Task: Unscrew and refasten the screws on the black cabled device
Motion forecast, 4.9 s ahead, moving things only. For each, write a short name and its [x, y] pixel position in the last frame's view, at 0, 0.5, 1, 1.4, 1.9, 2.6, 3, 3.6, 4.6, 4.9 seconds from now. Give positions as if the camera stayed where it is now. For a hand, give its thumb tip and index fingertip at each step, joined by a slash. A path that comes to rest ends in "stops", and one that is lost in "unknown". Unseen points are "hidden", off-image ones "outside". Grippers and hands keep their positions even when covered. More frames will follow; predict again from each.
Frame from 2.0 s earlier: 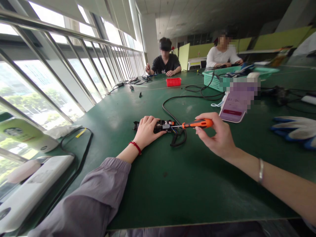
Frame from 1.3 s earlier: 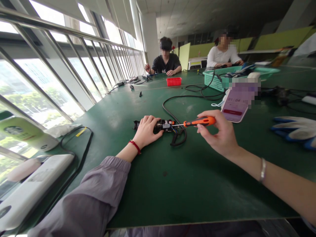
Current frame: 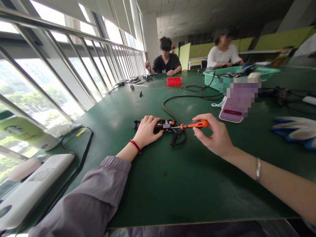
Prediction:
orange and black screwdriver: [193, 125] [196, 123] [196, 123] [196, 122] [195, 122] [189, 107] [187, 103] [190, 106] [191, 110] [190, 110]
black cabled device: [158, 126] [158, 126] [158, 125] [158, 126] [158, 126] [161, 120] stops
left hand: [163, 131]/[162, 121] [163, 131]/[162, 121] [163, 130]/[162, 121] [162, 131]/[162, 121] [163, 131]/[162, 120] [166, 124]/[164, 115] stops
right hand: [195, 129]/[195, 123] [196, 128]/[196, 121] [201, 126]/[203, 116] [202, 125]/[202, 115] [202, 126]/[204, 114] [189, 105]/[190, 106] [191, 103]/[188, 95] [196, 105]/[191, 99] [192, 108]/[191, 105] [188, 104]/[193, 107]

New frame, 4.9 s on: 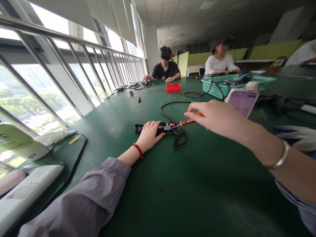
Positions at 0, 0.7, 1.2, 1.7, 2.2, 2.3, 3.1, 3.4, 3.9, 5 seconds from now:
orange and black screwdriver: [190, 120] [189, 117] [189, 116] [188, 115] [189, 115] [189, 122] [187, 115] [187, 115] [188, 114] [185, 115]
right hand: [187, 114]/[192, 117] [191, 118]/[187, 109] [193, 116]/[187, 108] [194, 115]/[187, 108] [191, 117]/[192, 114] [189, 115]/[199, 123] [189, 117]/[189, 113] [193, 116]/[188, 109] [192, 115]/[193, 115] [190, 116]/[186, 109]

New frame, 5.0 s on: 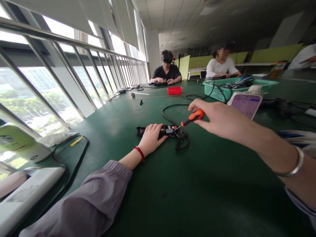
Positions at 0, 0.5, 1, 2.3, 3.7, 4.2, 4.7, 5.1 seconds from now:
orange and black screwdriver: [191, 118] [191, 124] [191, 121] [189, 122] [181, 113] [180, 117] [178, 120] [180, 121]
right hand: [196, 120]/[191, 113] [190, 121]/[201, 123] [193, 123]/[191, 121] [190, 121]/[190, 124] [174, 107]/[186, 108] [176, 113]/[189, 119] [175, 120]/[182, 120] [173, 119]/[187, 125]

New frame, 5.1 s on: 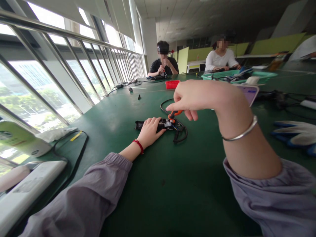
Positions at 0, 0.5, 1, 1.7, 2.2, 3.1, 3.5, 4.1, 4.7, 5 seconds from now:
orange and black screwdriver: [175, 112] [176, 109] [175, 107] [174, 108] [174, 111] [179, 113] [192, 108] [186, 114] [183, 116] [182, 118]
black cabled device: [159, 124] [159, 125] [160, 124] [160, 125] [160, 124] [145, 129] [110, 130] [92, 131] [140, 125] [164, 126]
left hand: [165, 129]/[162, 120] [165, 129]/[162, 120] [165, 129]/[162, 120] [166, 129]/[163, 120] [164, 126]/[163, 119] [149, 132]/[148, 126] [116, 132]/[114, 130] [98, 131]/[95, 125] [141, 128]/[144, 120] [166, 129]/[168, 122]
right hand: [169, 110]/[182, 115] [171, 102]/[178, 107] [174, 103]/[173, 97] [170, 105]/[173, 100] [168, 109]/[176, 111] [171, 116]/[179, 116] [186, 106]/[191, 107] [178, 116]/[193, 116] [175, 117]/[188, 117] [172, 123]/[186, 119]

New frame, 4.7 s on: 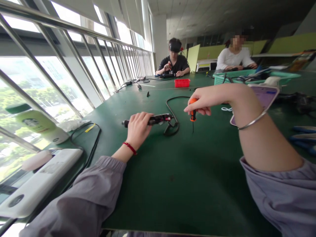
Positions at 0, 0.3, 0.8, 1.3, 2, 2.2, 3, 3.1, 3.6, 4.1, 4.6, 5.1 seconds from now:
orange and black screwdriver: [193, 113] [191, 115] [194, 110] [188, 112] [198, 102] [197, 102] [197, 99] [197, 101] [191, 105] stops
black cabled device: [150, 120] [172, 122] [169, 122] [169, 122] [169, 122] [169, 122] [169, 123] [172, 121] [174, 121] stops
small black screw: hidden [129, 124] [129, 124] [131, 124] hidden hidden [172, 135] [172, 135] [171, 135] [171, 135] [171, 134] hidden
left hand: [150, 123]/[153, 116] [173, 126]/[175, 120] [121, 122]/[127, 120] [128, 124]/[130, 125] [162, 129]/[164, 129] [162, 128]/[164, 128] [168, 129]/[171, 127] [168, 129]/[170, 128] [175, 122]/[177, 121] [177, 122]/[178, 123] [169, 135]/[169, 136] [179, 126]/[181, 126]
right hand: [184, 114]/[197, 115] [182, 119]/[195, 117] [185, 107]/[199, 111] [181, 114]/[190, 116] [193, 99]/[202, 106] [192, 100]/[201, 105] [191, 93]/[196, 99] [190, 95]/[195, 101] [183, 102]/[191, 107] [182, 103]/[190, 107] stops

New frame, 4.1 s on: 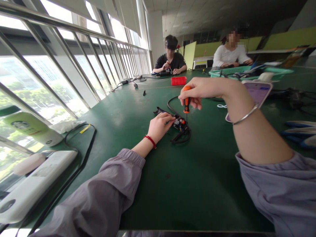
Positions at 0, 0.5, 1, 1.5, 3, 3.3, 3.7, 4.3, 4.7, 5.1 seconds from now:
black cabled device: [171, 119] [171, 119] [171, 119] [171, 119] [165, 122] stops
left hand: [174, 121]/[175, 121] [166, 134]/[167, 134] [176, 124]/[178, 124] [176, 126]/[179, 127] [173, 126]/[166, 120] stops
right hand: [177, 101]/[186, 104] [178, 100]/[188, 105] [176, 102]/[187, 105] [179, 105]/[186, 109] [178, 104]/[177, 106] [182, 102]/[181, 106] [180, 103]/[179, 106] [177, 97]/[189, 106] [185, 100]/[180, 91] [185, 100]/[191, 103]

